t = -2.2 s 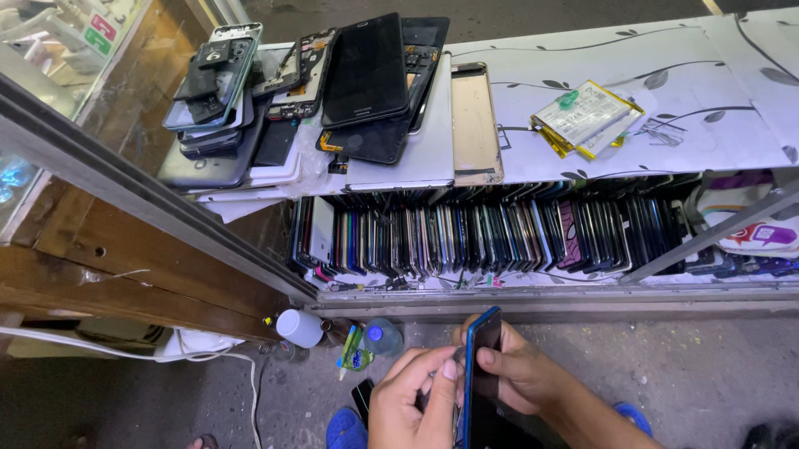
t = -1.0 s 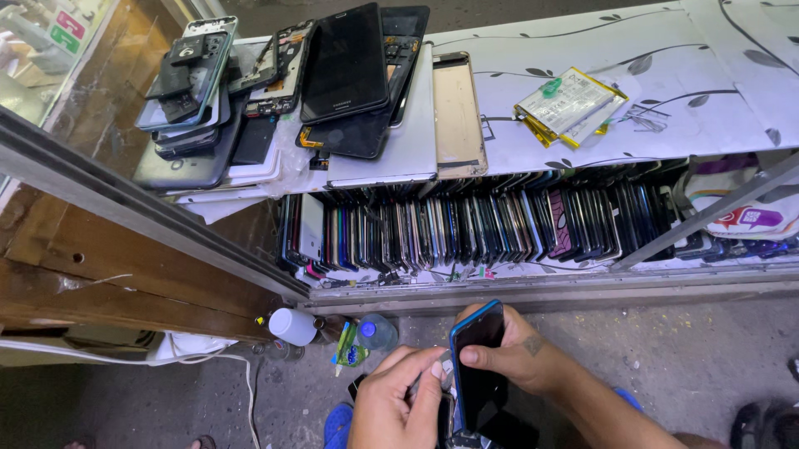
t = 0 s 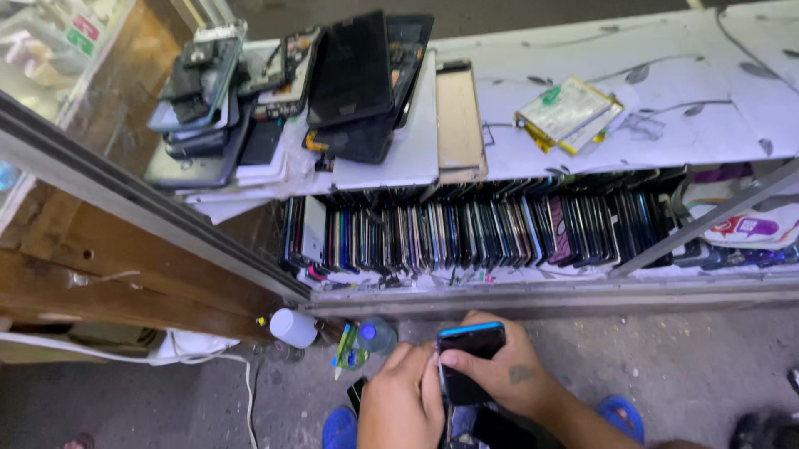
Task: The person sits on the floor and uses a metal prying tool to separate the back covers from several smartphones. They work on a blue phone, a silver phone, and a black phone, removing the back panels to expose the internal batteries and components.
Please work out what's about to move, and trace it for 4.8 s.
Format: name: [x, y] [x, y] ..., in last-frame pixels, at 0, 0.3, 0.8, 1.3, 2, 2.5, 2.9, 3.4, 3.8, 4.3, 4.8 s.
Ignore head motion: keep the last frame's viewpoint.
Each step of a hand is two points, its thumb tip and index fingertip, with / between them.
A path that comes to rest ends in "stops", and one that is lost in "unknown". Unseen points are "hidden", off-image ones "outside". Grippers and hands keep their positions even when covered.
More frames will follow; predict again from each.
smartphone with black screen: [471, 362] [481, 358] [479, 348] [471, 373] [497, 346] [517, 346] [494, 368] [472, 376] [465, 378] stops
blue phone back cover: [443, 355] [453, 352] [476, 332] [440, 372] [478, 345] [510, 348] [484, 374] [453, 386] [446, 389] stops
metal prying tool: hidden hidden hidden [403, 364] [429, 263] [442, 332] [451, 383] [414, 395] [413, 388] [418, 380] [420, 378]
left hand: [430, 357]/[437, 344] [440, 360]/[446, 341] [444, 348]/[433, 323] [430, 335]/[431, 336] [448, 252]/[444, 248] [524, 74]/[501, 56] [476, 358]/[477, 330] [437, 368]/[444, 343] [432, 369]/[437, 353] [437, 370]/[440, 345] [439, 374]/[443, 355]
right hand: [447, 360]/[453, 353] [459, 354]/[462, 345] [456, 347]/[453, 326] [461, 344]/[452, 334] [504, 293]/[477, 309] [504, 297]/[475, 317] [490, 319]/[484, 297] [457, 343]/[459, 308] [453, 339]/[451, 316] [462, 335]/[449, 318] [454, 342]/[450, 322]

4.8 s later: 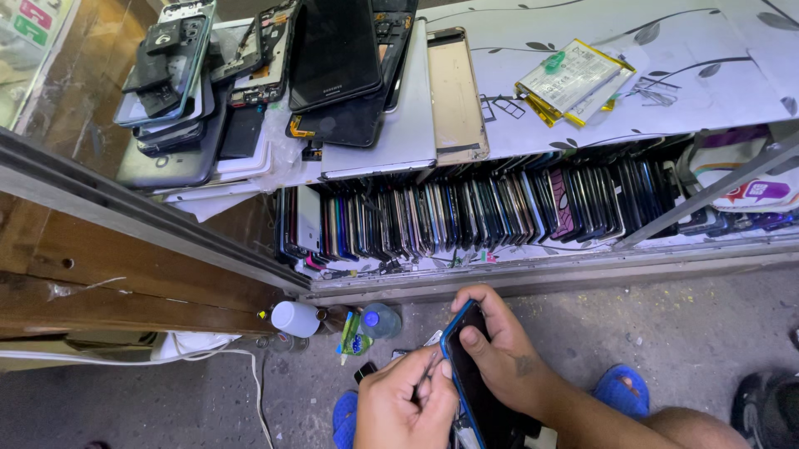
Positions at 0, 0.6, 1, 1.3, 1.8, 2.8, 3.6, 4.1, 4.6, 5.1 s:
smartphone with black screen: [473, 372] [474, 376] [469, 409] [487, 429] [465, 333] [508, 341] [514, 351] [505, 364] [491, 395] [489, 334]
blue phone back cover: [458, 384] [449, 356] [448, 403] [442, 424] [415, 357] [489, 333] [491, 342] [481, 351] [469, 397] [472, 317]
metal prying tool: [427, 372] [418, 394] [422, 415] [425, 409] [387, 352] [449, 405] [470, 404] [458, 403] [455, 395] [436, 373]
left hand: [447, 367]/[449, 347] [436, 377]/[448, 383] [441, 429]/[450, 438] [443, 416]/[454, 423] [408, 353]/[413, 318] [470, 402]/[473, 410] [487, 405]/[487, 413] [479, 390]/[480, 395] [473, 388]/[476, 390] [457, 370]/[468, 352]
right hand: [461, 333]/[455, 311] [456, 360]/[461, 329] [453, 441]/[442, 381] [457, 442]/[439, 373] [489, 310]/[481, 289] [509, 275]/[516, 265] [498, 292]/[510, 276] [480, 310]/[494, 291] [455, 350]/[472, 318] [506, 266]/[503, 271]

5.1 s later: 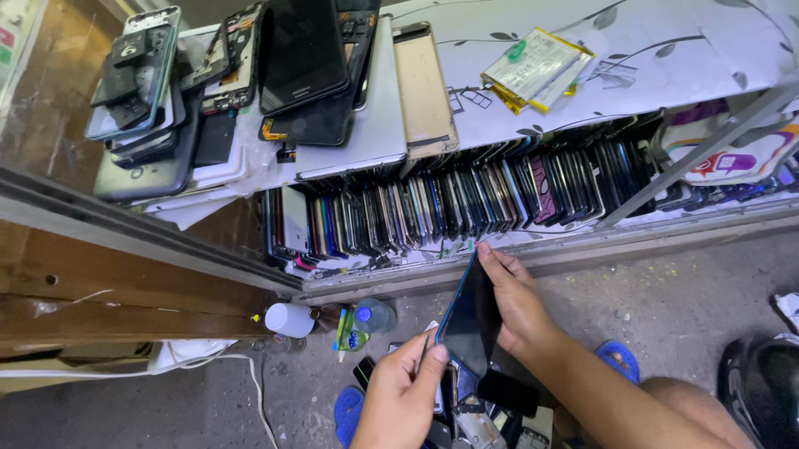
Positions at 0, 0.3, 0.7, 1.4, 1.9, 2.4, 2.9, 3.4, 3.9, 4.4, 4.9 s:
smartphone with black screen: [472, 314] [473, 310] [477, 310] [421, 343] [435, 347] [442, 346] [449, 331] [449, 329] [449, 316] [438, 306] [440, 302]
blue phone back cover: [454, 299] [458, 300] [460, 301] [421, 369] [416, 359] [420, 359] [422, 339] [421, 335] [424, 323] [419, 305] [419, 303]
metal prying tool: [422, 355] [416, 364] [422, 365] [387, 346] [361, 331] [379, 334] [397, 346] [401, 360] [411, 372] [410, 368] [412, 363]
left hand: [441, 351]/[452, 334] [441, 355]/[459, 342] [441, 365]/[453, 348] [344, 320]/[364, 310] [379, 320]/[382, 293] [406, 341]/[392, 289] [425, 349]/[422, 323] [437, 369]/[428, 345] [439, 372]/[437, 363] [435, 366]/[433, 366] [444, 371]/[441, 363]
right hand: [484, 248]/[483, 253] [484, 243]/[482, 249] [483, 240]/[482, 246] [435, 332]/[415, 324] [427, 340]/[408, 339] [435, 339]/[415, 325] [443, 323]/[433, 310] [440, 317]/[431, 308] [440, 301]/[433, 302] [419, 317]/[447, 251] [419, 312]/[445, 242]

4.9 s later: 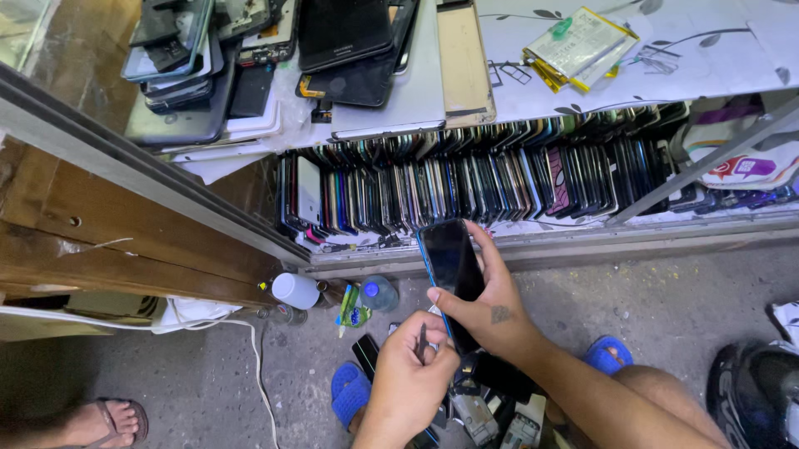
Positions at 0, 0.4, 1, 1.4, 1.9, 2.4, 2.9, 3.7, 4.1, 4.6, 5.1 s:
smartphone with black screen: [454, 284] [454, 288] [453, 287] [462, 284] [477, 274] [480, 268] [482, 264] [488, 266] [485, 273] [481, 280] [451, 347]
blue phone back cover: [433, 284] [435, 287] [432, 287] [443, 283] [465, 273] [468, 267] [468, 261] [484, 267] [482, 274] [478, 280] [447, 348]
metal prying tool: [422, 343] [428, 349] [426, 349] [423, 344] [444, 344] [439, 344] [451, 338] hidden hidden [331, 352] [358, 322]
left hand: [453, 353]/[451, 344] [456, 358]/[459, 353] [453, 358]/[456, 357] [452, 351]/[467, 319] [465, 326]/[462, 298] [461, 324]/[461, 299] [459, 326]/[458, 301] [250, 323]/[228, 327] [398, 380]/[385, 380] [354, 369]/[382, 379] [348, 307]/[374, 293]
right hand: [433, 292]/[463, 225] [435, 295]/[463, 227] [432, 293]/[456, 230] [441, 277]/[455, 242] [468, 249]/[460, 255] [471, 248]/[469, 243] [471, 246]/[477, 235] [484, 242]/[461, 250] [479, 250]/[461, 255] [477, 260]/[444, 261] [456, 353]/[405, 338]

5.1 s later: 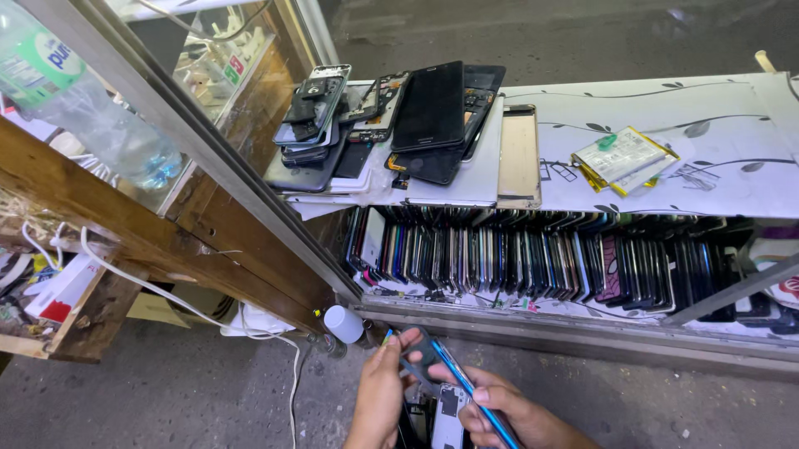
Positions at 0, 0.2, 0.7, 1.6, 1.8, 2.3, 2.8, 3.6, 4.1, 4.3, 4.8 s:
smartphone with black screen: [474, 392] [488, 397] [472, 374] [501, 345] [498, 341] [497, 344] [451, 342] [493, 358] [484, 361] [484, 365] [479, 372]
blue phone back cover: [471, 392] [483, 399] [458, 380] [483, 346] [479, 341] [481, 345] [429, 319] [478, 355] [468, 357] [468, 361] [461, 370]
metal prying tool: [397, 353] [419, 363] [426, 351] [465, 390] [467, 392] [472, 394] [388, 360] [453, 416] [455, 415] [446, 415] [437, 399]
left hand: [392, 337]/[416, 332] [395, 328]/[421, 323] [442, 338]/[447, 314] [487, 388]/[489, 378] [482, 399]/[477, 402] [484, 396]/[481, 387] [411, 356]/[413, 339] [472, 408]/[476, 372] [464, 408]/[467, 369] [465, 405]/[468, 370] [459, 387]/[464, 370]
right hand: [478, 395]/[435, 375] [489, 387]/[439, 371] [455, 388]/[465, 324] [484, 349]/[502, 301] [478, 350]/[502, 297] [481, 347]/[498, 296] [485, 359]/[491, 318] [475, 353]/[491, 284] [467, 371]/[481, 289] [469, 352]/[475, 296] [468, 353]/[472, 301]

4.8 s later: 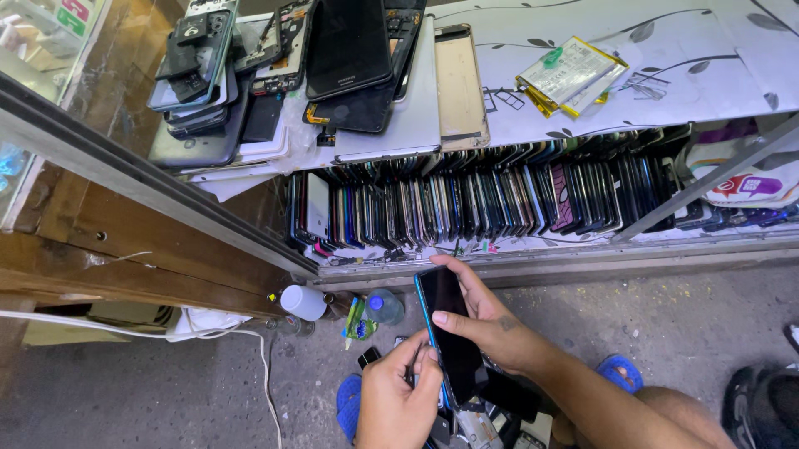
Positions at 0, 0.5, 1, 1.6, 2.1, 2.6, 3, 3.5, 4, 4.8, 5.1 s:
smartphone with black screen: [451, 334] [451, 343] [440, 347] [452, 343] [451, 343] [468, 357] [496, 335] [492, 339] [489, 341] [487, 345] [483, 345]
blue phone back cover: [432, 337] [430, 349] [429, 369] [456, 379] [454, 379] [431, 374] [407, 372] [394, 360] [378, 343] [406, 357] [423, 364]
metal prying tool: [412, 372] [413, 364] [385, 341] [395, 342] [396, 340] [380, 340] [335, 339] [320, 336] [301, 332] [337, 326] [360, 328]
left hand: [433, 355]/[435, 334] [428, 351]/[432, 364] [396, 321]/[410, 320] [420, 337]/[420, 314] [417, 329]/[423, 309] [390, 332]/[390, 315] [351, 318]/[355, 313] [334, 314]/[339, 309] [310, 308]/[318, 302] [350, 305]/[353, 303] [377, 309]/[377, 305]
right hand: [436, 319]/[432, 261] [431, 327]/[428, 279] [426, 358]/[419, 312] [428, 359]/[424, 300] [424, 352]/[418, 296] [450, 310]/[416, 297] [493, 272]/[429, 271] [493, 277]/[426, 277] [490, 278]/[427, 281] [490, 282]/[428, 284] [485, 289]/[429, 285]

